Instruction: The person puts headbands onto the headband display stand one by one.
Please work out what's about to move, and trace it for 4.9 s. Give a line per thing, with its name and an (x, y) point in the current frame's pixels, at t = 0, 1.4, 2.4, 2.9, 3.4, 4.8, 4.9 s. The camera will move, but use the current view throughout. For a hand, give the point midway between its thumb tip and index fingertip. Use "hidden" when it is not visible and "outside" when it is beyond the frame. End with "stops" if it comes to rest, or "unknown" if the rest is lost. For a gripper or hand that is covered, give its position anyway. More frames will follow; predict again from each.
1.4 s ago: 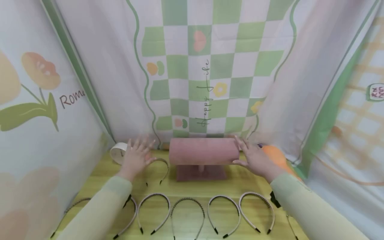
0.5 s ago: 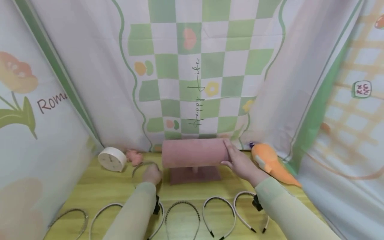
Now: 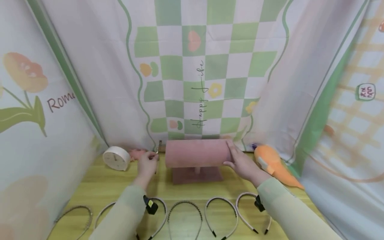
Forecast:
thin toothed headband: (158, 155) (190, 155) (212, 155) stops
thin toothed headband: (71, 221) (71, 221) (71, 221) (71, 221) (66, 222) (172, 154) (173, 154)
left hand: (166, 155) (198, 153) (218, 151) unknown

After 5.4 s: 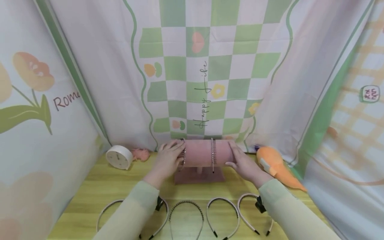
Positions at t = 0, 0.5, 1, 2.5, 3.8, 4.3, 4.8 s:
thin toothed headband: (184, 153) (204, 154) stops
white headband with black tips: (113, 217) (113, 217) (113, 217) hidden (177, 154) (192, 154) (202, 154)
left hand: (193, 151) (213, 153) (216, 152) unknown

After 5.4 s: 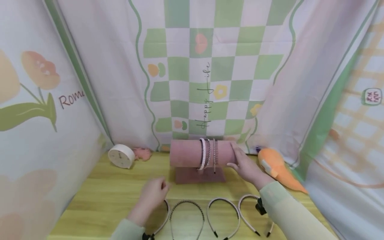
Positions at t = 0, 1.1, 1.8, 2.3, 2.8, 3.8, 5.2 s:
white headband with black tips: (154, 217) (156, 156) (178, 152) (178, 153) (179, 153) (198, 154) (198, 153)
thin toothed headband: (187, 219) (187, 219) (187, 219) (187, 219) (187, 219) (187, 219) (158, 191)
left hand: (177, 187) (166, 161) (185, 151) (188, 155) (189, 153) (203, 156) (171, 181)

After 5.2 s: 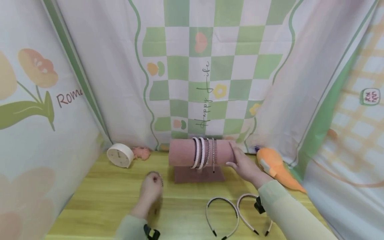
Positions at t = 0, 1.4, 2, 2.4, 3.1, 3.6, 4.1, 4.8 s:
thin toothed headband: (157, 190) (182, 153) (191, 154) stops
white headband with black tips: (223, 217) (223, 217) (223, 217) (223, 217) (214, 215) (168, 180) (174, 150) (173, 152)
left hand: (170, 180) (190, 153) (200, 153) (218, 174) (208, 202) (170, 171) (175, 140) (181, 139)

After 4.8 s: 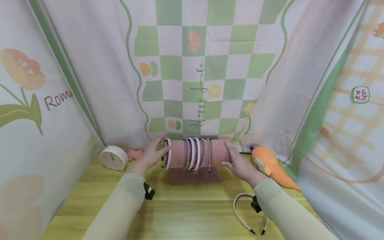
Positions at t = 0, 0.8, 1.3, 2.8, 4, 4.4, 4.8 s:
white headband with black tips: (168, 153) (167, 154) (177, 154) (180, 154) stops
white headband with black tips: (251, 212) (251, 212) (251, 212) (251, 212) (233, 152) (227, 151) (228, 152)
left hand: (176, 140) (179, 154) (189, 153) (178, 151) stops

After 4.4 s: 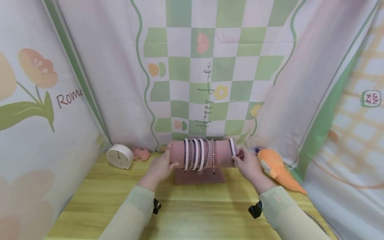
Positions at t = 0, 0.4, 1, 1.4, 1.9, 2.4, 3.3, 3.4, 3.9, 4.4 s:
white headband with black tips: (233, 153) (234, 153) (228, 153) (220, 154) stops
thin toothed headband: (311, 227) (311, 227) (311, 227) (311, 227) (309, 227) (306, 228) (289, 217) (283, 211) (248, 159) (229, 153)
right hand: (243, 156) (241, 150) (236, 154) (228, 155) (243, 156) (289, 214) (278, 206) (275, 200) (256, 165) (242, 165)

